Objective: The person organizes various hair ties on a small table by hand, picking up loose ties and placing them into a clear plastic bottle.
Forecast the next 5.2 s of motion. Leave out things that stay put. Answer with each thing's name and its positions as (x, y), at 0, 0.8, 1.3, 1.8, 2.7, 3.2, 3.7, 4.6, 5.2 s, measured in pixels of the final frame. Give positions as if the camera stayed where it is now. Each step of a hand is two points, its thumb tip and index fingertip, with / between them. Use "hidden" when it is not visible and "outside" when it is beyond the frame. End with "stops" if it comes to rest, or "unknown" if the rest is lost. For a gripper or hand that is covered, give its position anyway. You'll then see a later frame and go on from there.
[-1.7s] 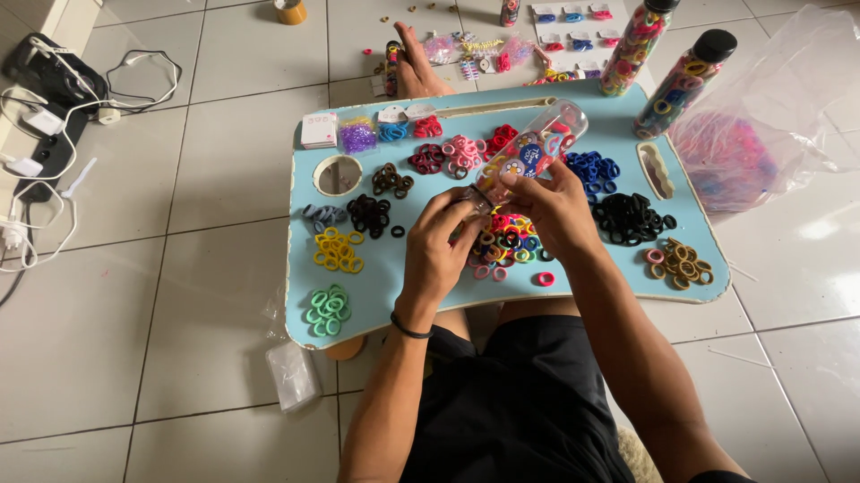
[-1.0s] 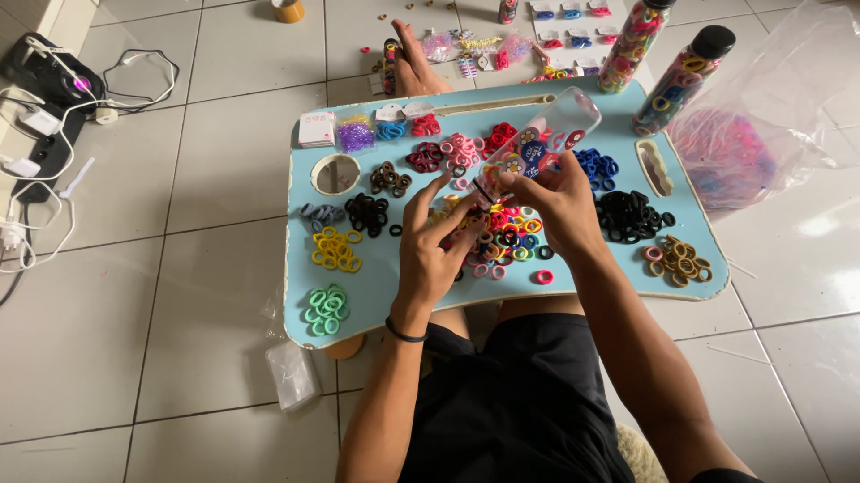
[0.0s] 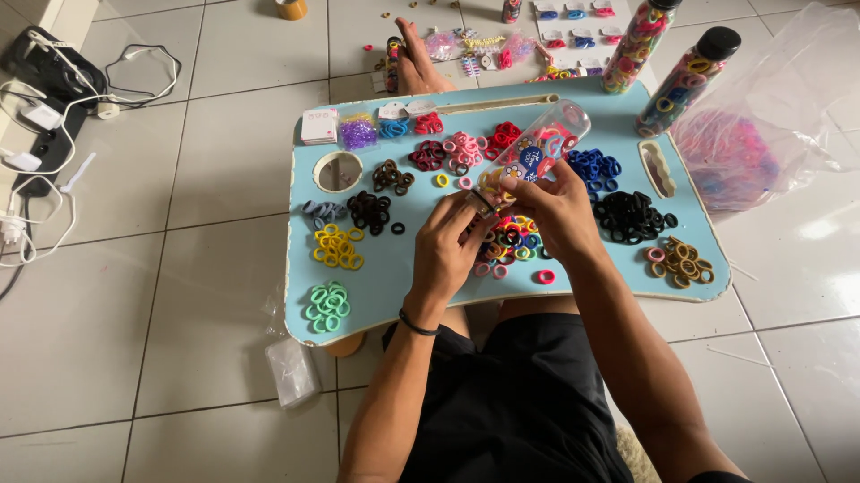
clear plastic bottle with stickers: (532, 157) (540, 144) (518, 166) (519, 167) (531, 159) (540, 147) (558, 138) (566, 125) (564, 129)
bunch of multicolored hair ties: (500, 186) (500, 184) (483, 207) (484, 208) (478, 208) (464, 222) stops
left hand: (497, 218)/(493, 198) (473, 228)/(473, 212) (515, 234)/(494, 169) (508, 229)/(497, 187) (490, 216)/(480, 214) (475, 233)/(463, 206) (507, 340)/(506, 341) (529, 331)/(531, 332) (523, 346)/(522, 345)
right hand: (502, 179)/(517, 161) (508, 197)/(543, 147) (498, 202)/(504, 176) (499, 191)/(510, 179) (507, 177)/(515, 165) (509, 183)/(534, 156) (513, 186)/(552, 135) (518, 176)/(558, 123) (518, 175)/(556, 125)

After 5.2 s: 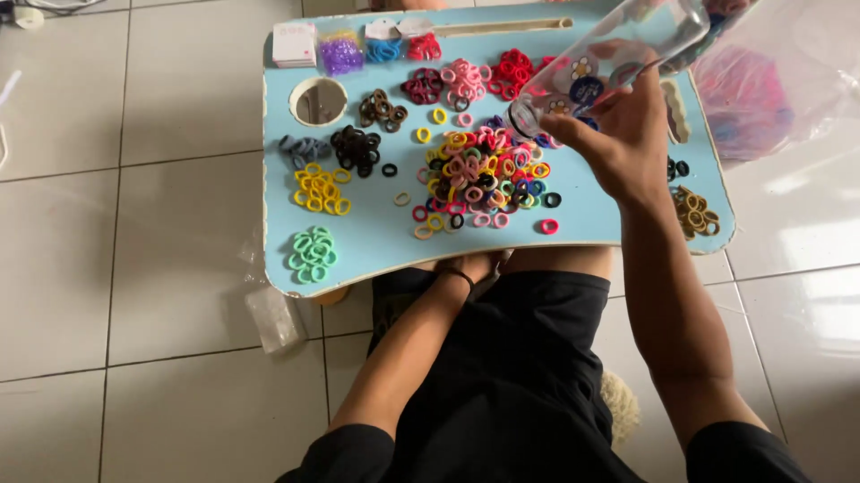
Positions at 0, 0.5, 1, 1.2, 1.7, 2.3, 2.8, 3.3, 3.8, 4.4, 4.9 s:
clear plastic bottle with stickers: (605, 64) (569, 91) (579, 99) (570, 104) (555, 124) (464, 160) (498, 205) (502, 218) (496, 184) (572, 201) (566, 209)
small bunch of black hair ties: hidden hidden hidden hidden hidden hidden hidden hidden (664, 145) (632, 129) (583, 203)
left hand: (520, 306)/(519, 305) (516, 304)/(512, 302) (455, 187)/(450, 170) (517, 203)/(523, 171) (512, 187)/(513, 179) (484, 181)/(448, 113) (524, 231)/(493, 180) (507, 247)/(510, 190) (484, 185)/(520, 184) (586, 241)/(571, 159) (560, 249)/(564, 181)
right hand: (543, 121)/(593, 60) (525, 137)/(564, 84) (556, 136)/(560, 115) (563, 131)/(551, 115) (620, 120)/(556, 107) (513, 212)/(486, 188) (525, 182)/(514, 145) (649, 173)/(655, 147) (666, 155)/(668, 136) (651, 143)/(670, 113) (675, 153)/(653, 146)

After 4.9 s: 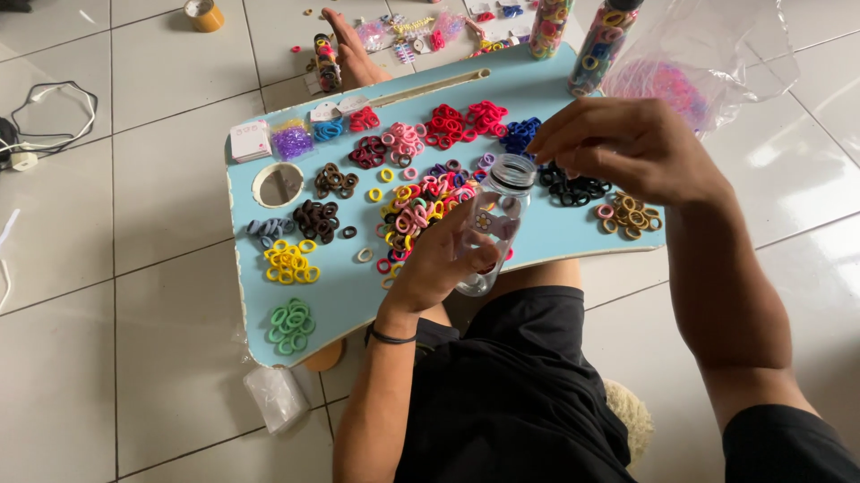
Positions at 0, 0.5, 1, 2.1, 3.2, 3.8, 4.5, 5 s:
clear plastic bottle with stickers: (494, 223) (498, 223) (511, 229) (498, 223) (507, 227) (503, 233) (479, 222) (483, 226)
small bunch of black hair ties: (506, 215) (489, 276) hidden hidden hidden hidden hidden hidden
small bunch of black hair ties: hidden hidden hidden hidden (576, 136) (521, 181) hidden hidden
left hand: (495, 259)/(489, 198) (499, 232)/(506, 230) (514, 242)/(521, 206) (504, 244)/(501, 200) (524, 255)/(509, 203) (515, 256)/(505, 202) (486, 246)/(482, 195) (492, 253)/(490, 207)
right hand: (560, 157)/(540, 154) (591, 181)/(584, 169) (587, 137)/(596, 119) (609, 143)/(602, 130) (573, 133)/(587, 114) (520, 173)/(525, 156) (589, 156)/(587, 144) (596, 148)/(592, 143)

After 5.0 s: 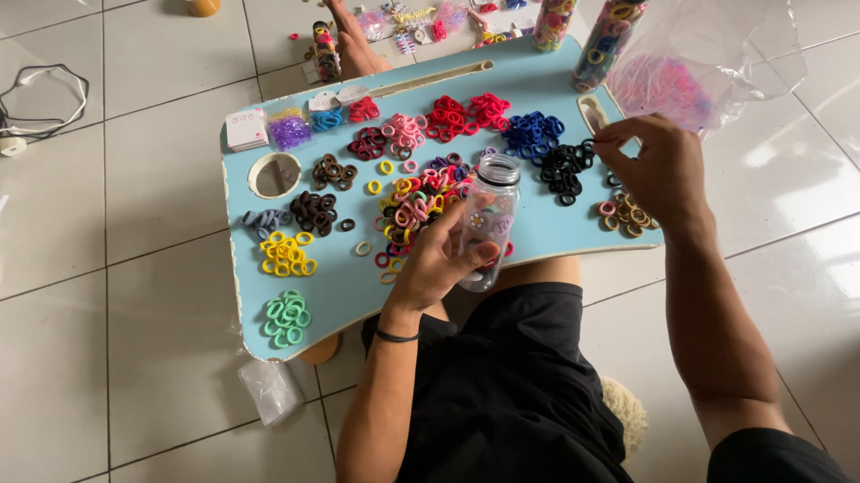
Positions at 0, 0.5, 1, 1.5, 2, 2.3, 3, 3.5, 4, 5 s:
clear plastic bottle with stickers: (486, 221) (495, 230) (470, 194) (486, 198) (512, 207) (498, 200) (520, 206) (499, 202) stops
left hand: (495, 249)/(494, 202) (489, 229)/(513, 203) (464, 223)/(472, 188) (482, 236)/(476, 192) (496, 249)/(489, 199) (490, 244)/(486, 195) (508, 249)/(499, 198) (487, 244)/(485, 196) (484, 244)/(482, 195) (494, 256)/(486, 198)
right hand: (601, 145)/(598, 140) (536, 198)/(519, 183) (591, 138)/(593, 123) (592, 159)/(592, 151) (545, 141)/(542, 138) (574, 143)/(574, 126) (585, 124)/(596, 107) (577, 132)/(580, 118) (567, 167)/(566, 156) (578, 129)/(578, 116)

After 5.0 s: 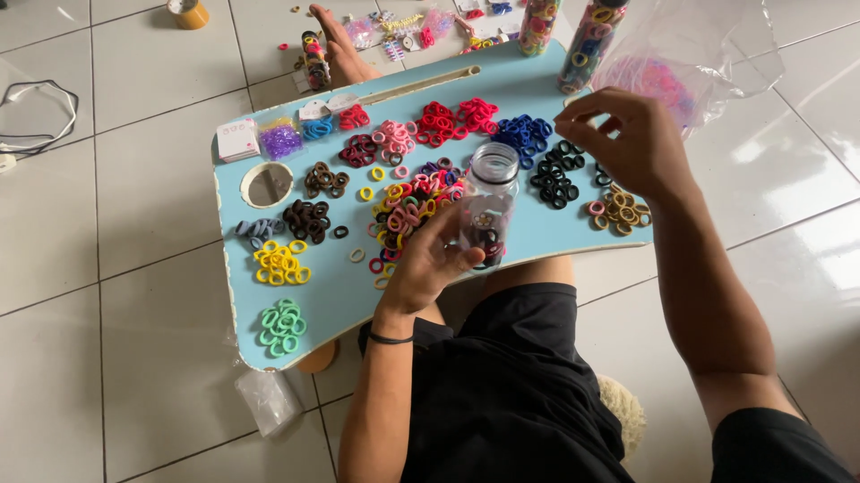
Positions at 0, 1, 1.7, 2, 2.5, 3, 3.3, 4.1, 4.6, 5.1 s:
clear plastic bottle with stickers: (488, 207) (486, 201) (507, 218) (504, 215) (474, 200) (462, 197) (486, 200) (513, 220) (496, 212) (486, 205)
small bunch of black hair ties: hidden (579, 134) (541, 156) hidden hidden hidden hidden hidden hidden hidden
left hand: (485, 257)/(475, 200) (491, 245)/(474, 190) (500, 259)/(489, 205) (497, 255)/(483, 200) (481, 250)/(461, 187) (472, 241)/(464, 183) (486, 247)/(470, 193) (504, 261)/(495, 204) (489, 261)/(474, 204) (477, 254)/(468, 201)
right hand: (562, 130)/(562, 117) (577, 136)/(580, 123) (531, 169)/(531, 148) (537, 163)/(526, 152) (560, 185)/(554, 154) (565, 183)/(557, 172) (584, 149)/(578, 139) (557, 169)/(559, 172) (563, 127)/(571, 118) (557, 195)/(536, 187)

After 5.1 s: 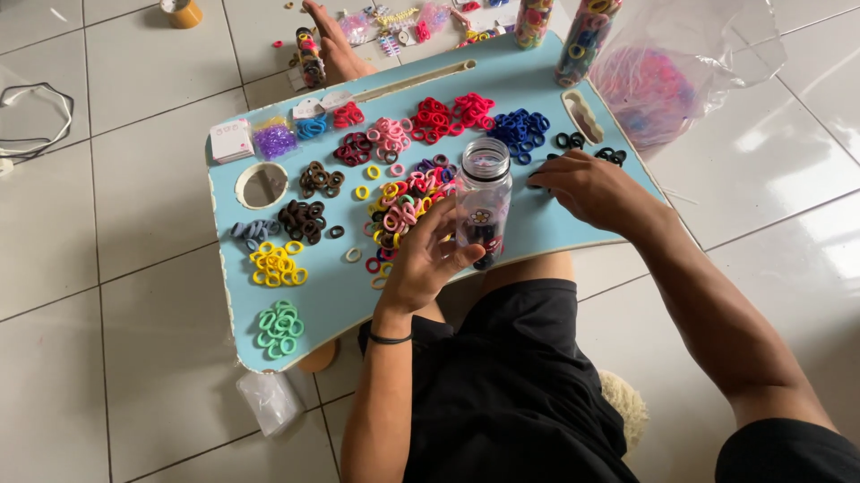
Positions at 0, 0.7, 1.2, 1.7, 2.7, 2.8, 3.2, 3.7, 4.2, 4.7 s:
clear plastic bottle with stickers: (484, 203) (506, 214) (516, 219) (513, 217) (488, 207) (487, 209) (492, 212) stops
small bunch of black hair ties: hidden hidden hidden hidden hidden hidden (580, 133) (520, 153) (522, 166) hidden
left hand: (475, 252)/(465, 198) (496, 258)/(483, 205) (507, 262)/(497, 209) (504, 262)/(494, 207) (485, 256)/(473, 203) stops
right hand: (556, 191)/(534, 183) (573, 131)/(562, 120) (545, 179)/(539, 173) (544, 177)/(538, 166) (581, 160)/(553, 146) (584, 164)/(560, 156) (576, 145)/(564, 124) (526, 168)/(520, 142) (514, 179)/(513, 158) (531, 171)/(516, 158)

